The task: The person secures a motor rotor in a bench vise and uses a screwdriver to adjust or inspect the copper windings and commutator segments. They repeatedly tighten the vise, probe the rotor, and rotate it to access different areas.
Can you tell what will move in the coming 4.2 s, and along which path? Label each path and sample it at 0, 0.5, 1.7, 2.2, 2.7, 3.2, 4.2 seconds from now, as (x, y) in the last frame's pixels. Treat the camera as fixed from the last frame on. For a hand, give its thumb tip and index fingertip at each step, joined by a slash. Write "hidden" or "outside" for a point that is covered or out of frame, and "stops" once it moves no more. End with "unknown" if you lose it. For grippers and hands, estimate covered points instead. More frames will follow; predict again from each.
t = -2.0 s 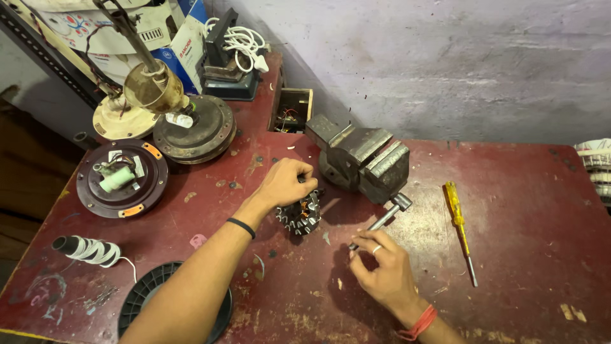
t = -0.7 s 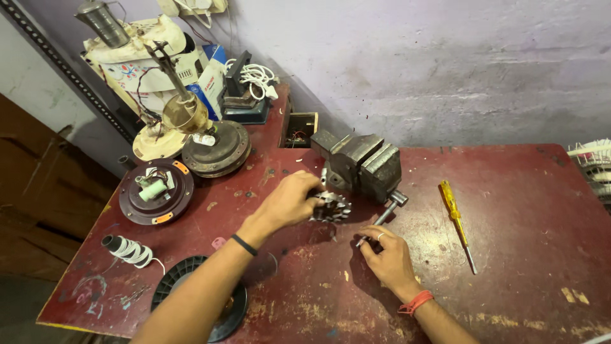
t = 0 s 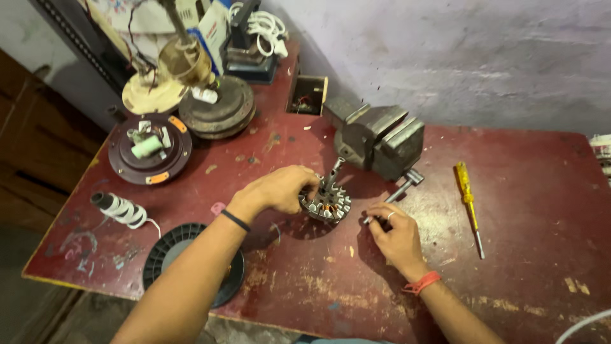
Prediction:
yellow-handled screwdriver: (470, 204) (470, 204) (397, 211) (394, 209) (390, 218) (387, 220) (395, 210)
left hand: (294, 205)/(304, 197) (316, 207)/(317, 177) (313, 231)/(324, 184) (315, 231)/(323, 181) (313, 231)/(323, 188) (313, 231)/(323, 186) (322, 216)/(331, 187)
right hand: (371, 219)/(368, 211) (435, 211)/(439, 199) (360, 217)/(360, 211) (356, 216)/(360, 210) (353, 222)/(354, 213) (348, 220)/(349, 213) (354, 216)/(354, 209)

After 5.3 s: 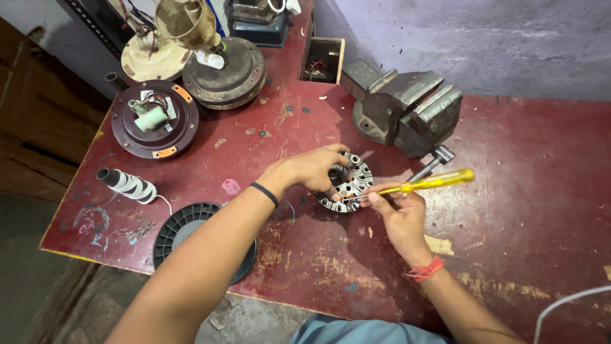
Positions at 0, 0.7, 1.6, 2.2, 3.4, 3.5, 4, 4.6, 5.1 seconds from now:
yellow-handled screwdriver: (412, 186) (428, 205) (423, 212) (423, 213) (389, 180) (403, 184) (430, 204) stops
left hand: (335, 201)/(349, 165) (337, 199)/(349, 175) (343, 195)/(347, 174) (339, 196)/(346, 173) (342, 191)/(341, 176) (343, 191)/(341, 176) stops
right hand: (374, 195)/(373, 190) (383, 203)/(383, 194) (382, 210)/(381, 202) (380, 210)/(381, 204) (359, 192)/(360, 190) (365, 193)/(366, 191) (383, 199)/(386, 197) stops

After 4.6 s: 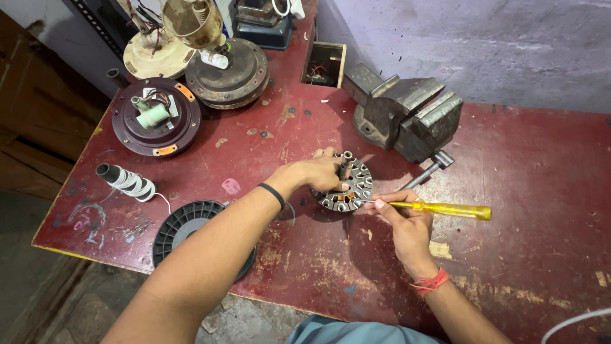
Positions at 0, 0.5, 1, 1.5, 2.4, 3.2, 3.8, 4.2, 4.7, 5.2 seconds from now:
yellow-handled screwdriver: (426, 207) (428, 210) (419, 205) (421, 182) (411, 192) (437, 198) (440, 202) (452, 205) (439, 199) (441, 213)
left hand: (346, 191)/(345, 177) (347, 192)/(346, 176) (347, 192)/(345, 176) (345, 197)/(344, 178) (343, 205)/(350, 175) (351, 200)/(347, 172) (337, 205)/(353, 174) (333, 203)/(346, 174) (341, 200)/(349, 166) (347, 197)/(350, 156)
right hand: (381, 202)/(384, 200) (382, 203)/(385, 200) (376, 201)/(379, 199) (377, 188)/(380, 188) (368, 200)/(367, 193) (402, 208)/(401, 203) (406, 213)/(405, 209) (413, 204)/(416, 201) (402, 207)/(403, 204) (403, 209)/(398, 205)

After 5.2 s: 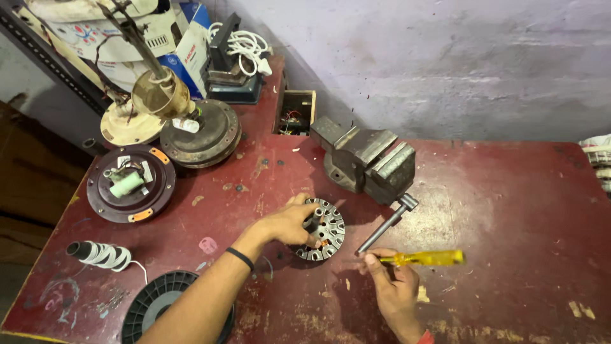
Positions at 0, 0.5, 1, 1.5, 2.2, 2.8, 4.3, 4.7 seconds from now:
yellow-handled screwdriver: (406, 259) (375, 261) (372, 266) (375, 267) (365, 272) (376, 262) (373, 276) (365, 282)
left hand: (317, 248)/(320, 205) (314, 248)/(319, 207) (312, 249)/(318, 219) (315, 247)/(318, 220) (316, 247)/(315, 219) (319, 246)/(316, 219) (311, 242)/(318, 212) (313, 242)/(319, 206)
right hand: (370, 257)/(366, 252) (341, 256)/(339, 248) (343, 257)/(339, 250) (343, 258)/(341, 249) (332, 256)/(331, 250) (344, 250)/(341, 244) (339, 260)/(340, 254) (333, 264)/(335, 254)

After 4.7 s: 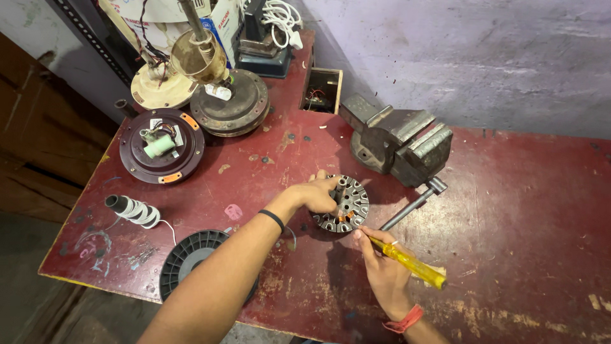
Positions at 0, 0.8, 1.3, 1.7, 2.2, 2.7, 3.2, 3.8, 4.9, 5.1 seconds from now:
yellow-handled screwdriver: (396, 254) (385, 246) (484, 244) (479, 228) (472, 238) stops
left hand: (338, 217)/(344, 183) (339, 216)/(343, 181) (343, 212)/(343, 183) (346, 209)/(344, 187) (358, 204)/(353, 183) (355, 193)/(348, 179) (353, 192)/(346, 179) (350, 193)/(343, 180) (345, 190)/(340, 178) (345, 193)/(336, 168)
right hand: (360, 238)/(362, 229) (353, 232)/(355, 223) (444, 241)/(443, 238) (457, 243)/(470, 241) (391, 245)/(438, 186) (373, 240)/(434, 178) (375, 222)/(435, 182) (377, 239)/(431, 187) (395, 164)/(456, 117) (394, 156)/(442, 115)

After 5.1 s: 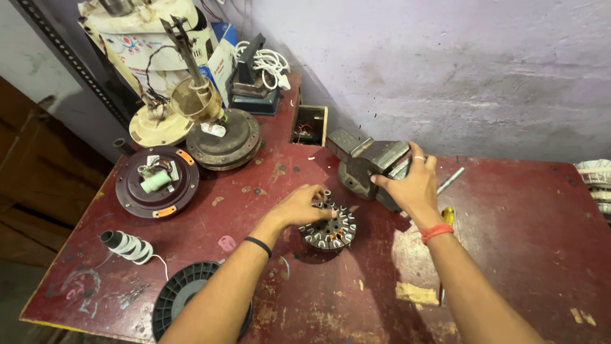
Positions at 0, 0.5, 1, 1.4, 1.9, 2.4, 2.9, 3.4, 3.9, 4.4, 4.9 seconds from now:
slotted metal motor rotor with shaft: (327, 226) (329, 226) (329, 225) (324, 230) (329, 234) (366, 256) (399, 244) (388, 244) (386, 245) (392, 224) (391, 214)
grey metal bench vise: (378, 169) (372, 170) (373, 172) (368, 184) (380, 181) stops
left hand: (334, 215)/(325, 193) (335, 221)/(321, 197) (333, 218)/(320, 194) (324, 229)/(320, 208) (334, 233)/(322, 215) (372, 241)/(358, 246) (392, 212)/(374, 242) (385, 210)/(378, 238) (387, 211)/(386, 231) (379, 183)/(390, 210) (379, 190)/(387, 205)
right hand: (376, 179)/(414, 142) (395, 188)/(405, 140) (397, 190)/(405, 142) (397, 206)/(404, 156) (402, 227)/(417, 202) (397, 278)/(403, 238) (424, 263)/(426, 242) (417, 266)/(421, 247) (413, 267)/(420, 250) (420, 239)/(426, 224) (417, 231)/(427, 214)

